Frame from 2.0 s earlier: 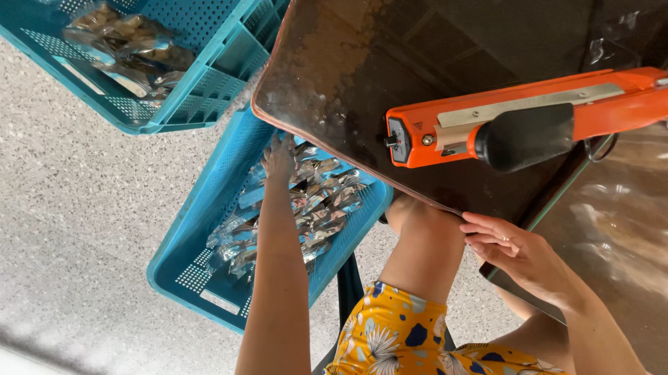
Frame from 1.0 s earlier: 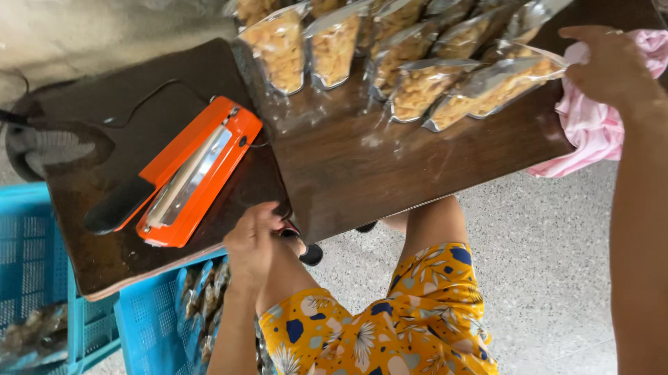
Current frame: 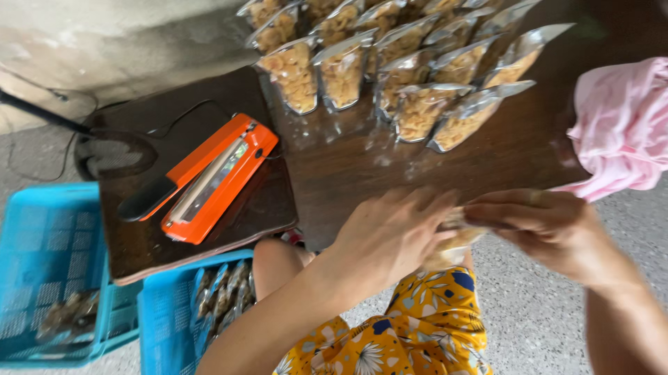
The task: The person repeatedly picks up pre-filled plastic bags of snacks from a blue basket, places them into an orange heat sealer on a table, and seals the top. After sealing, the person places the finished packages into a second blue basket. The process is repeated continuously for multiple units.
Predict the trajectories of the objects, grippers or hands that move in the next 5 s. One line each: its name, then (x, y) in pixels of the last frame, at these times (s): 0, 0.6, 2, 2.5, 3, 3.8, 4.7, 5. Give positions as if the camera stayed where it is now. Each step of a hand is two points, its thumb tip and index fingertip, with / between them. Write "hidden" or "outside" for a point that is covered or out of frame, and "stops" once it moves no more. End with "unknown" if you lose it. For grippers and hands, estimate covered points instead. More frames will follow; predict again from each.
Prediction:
orange heat sealer: (209, 179) (209, 179) (249, 158) (251, 157) (255, 156) (258, 157) (250, 156) (250, 156)
clear snack pouch: (451, 240) (298, 233) (278, 208) (280, 206) (282, 204) (283, 204) (290, 259) (213, 314)
left hand: (443, 242)/(449, 199) (211, 178)/(219, 171) (189, 146)/(193, 162) (193, 143)/(200, 154) (195, 143)/(206, 156) (197, 144)/(206, 155) (211, 257)/(221, 248) (118, 368)/(124, 345)
right hand: (487, 227)/(476, 218) (292, 243)/(288, 210) (253, 191)/(255, 195) (255, 191)/(256, 193) (256, 191)/(258, 192) (255, 191)/(259, 193) (277, 285)/(263, 242) (216, 326)/(194, 293)

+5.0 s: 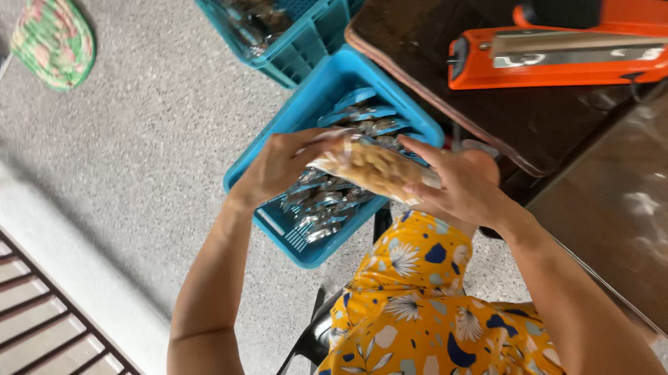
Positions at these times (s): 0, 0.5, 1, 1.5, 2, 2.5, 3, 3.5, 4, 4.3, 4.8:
orange heat sealer: (564, 47) (564, 47) (564, 47) (564, 47) (564, 47) (564, 47) (564, 47) (564, 47) (509, 71) (510, 70) (515, 70)
clear snack pouch: (374, 167) (263, 160) (262, 178) (267, 170) hidden hidden hidden hidden hidden hidden hidden
clear snack pouch: hidden hidden hidden hidden hidden outside outside (619, 202) (518, 161) (523, 143) (521, 135)
left hand: (323, 147)/(336, 132) (245, 171)/(244, 159) (259, 176)/(260, 167) (277, 184)/(253, 163) (342, 127)/(342, 131) outside outside outside/(664, 113) outside outside outside/(498, 6)
right hand: (408, 195)/(407, 144) (404, 187)/(396, 161) (414, 186)/(414, 165) (478, 184)/(477, 164) outside outside outside (650, 247)/(639, 185) (569, 160)/(526, 149) (573, 133)/(535, 123) (573, 117)/(531, 116)

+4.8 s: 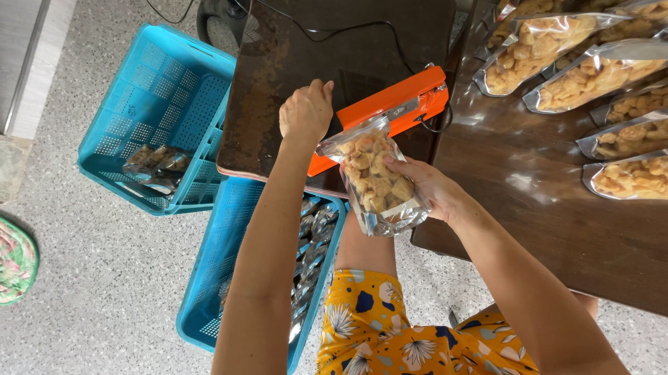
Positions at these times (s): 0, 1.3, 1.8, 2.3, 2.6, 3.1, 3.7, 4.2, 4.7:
orange heat sealer: (374, 118) (380, 115) (380, 115) (380, 116) (381, 114) (383, 106) stops
clear snack pouch: (376, 177) (382, 176) (383, 177) (382, 177) (381, 184) (388, 220) (274, 259) (214, 259) (229, 265)
left hand: (330, 83)/(318, 99) (337, 82)/(335, 99) (337, 83)/(336, 95) (337, 84)/(336, 95) (346, 71)/(338, 70) (360, 159)/(354, 156) (225, 256)/(236, 236) (199, 276)/(192, 264) (219, 272)/(215, 257)
right hand: (389, 159)/(373, 163) (395, 162)/(384, 162) (396, 162)/(385, 163) (395, 163)/(385, 163) (398, 176)/(387, 170) (400, 235)/(391, 202) (316, 271)/(304, 225) (330, 267)/(323, 241) (319, 261)/(317, 239)

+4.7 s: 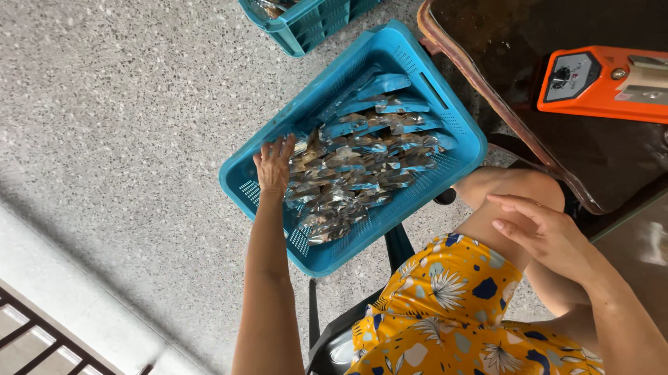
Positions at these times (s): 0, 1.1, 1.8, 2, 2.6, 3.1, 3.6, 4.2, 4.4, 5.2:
orange heat sealer: (605, 83) (605, 83) (605, 83) (605, 83) (605, 83) (607, 78) (609, 83) (632, 77) (635, 78) (639, 81)
left hand: (286, 153)/(290, 134) (319, 135)/(315, 127) outside outside outside outside outside outside outside outside/(653, 20)
right hand: (498, 226)/(493, 196) outside outside outside outside outside/(660, 188) outside outside outside outside

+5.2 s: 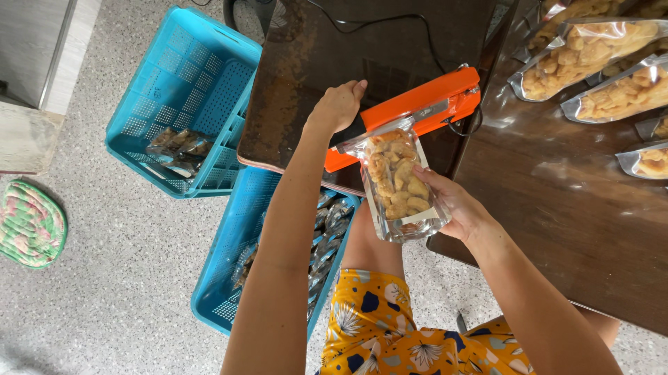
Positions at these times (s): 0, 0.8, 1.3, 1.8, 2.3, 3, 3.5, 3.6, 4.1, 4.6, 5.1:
clear snack pouch: (399, 180) (400, 178) (404, 205) (362, 254) (233, 246) (251, 249) (249, 253) hidden hidden hidden hidden
left hand: (362, 80)/(358, 94) (364, 79)/(362, 89) (383, 68)/(385, 52) (318, 232)/(330, 214) (206, 265)/(201, 250) (251, 239)/(246, 226) (257, 240)/(245, 232) (256, 241)/(246, 236) (298, 205)/(296, 200) (611, 275)/(621, 251) outside
right hand: (419, 168)/(395, 172) (421, 166)/(397, 170) (423, 209)/(406, 199) (377, 282)/(357, 229) (331, 261)/(327, 235) (338, 252)/(333, 232) (399, 228)/(394, 208) (426, 216)/(424, 196) outside outside outside

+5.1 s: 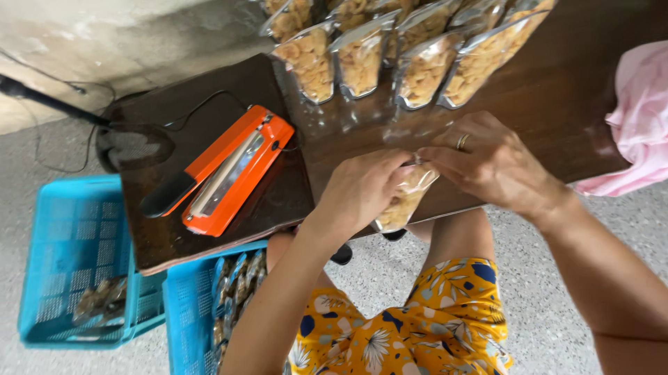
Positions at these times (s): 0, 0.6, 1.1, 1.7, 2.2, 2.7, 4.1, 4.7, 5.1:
orange heat sealer: (230, 170) (230, 170) (230, 170) (230, 170) (245, 159) (252, 157) (260, 156) (262, 156) (247, 154)
clear snack pouch: (407, 196) (332, 207) (300, 211) (274, 204) (269, 197) (272, 195) (274, 198) (277, 198) (278, 210)
left hand: (412, 174)/(409, 157) (274, 179)/(279, 187) (252, 201)/(255, 200) (163, 152)/(156, 144) (204, 148)/(199, 153) (207, 151)/(208, 158) (208, 149)/(218, 154) (212, 149)/(219, 155) (192, 124)/(190, 118)
right hand: (434, 169)/(425, 151) (342, 206)/(339, 181) (296, 200)/(294, 200) (274, 185)/(268, 196) (266, 174)/(261, 192) (267, 172)/(264, 190) (270, 175)/(268, 188) (274, 176)/(272, 189) (279, 192)/(275, 193)

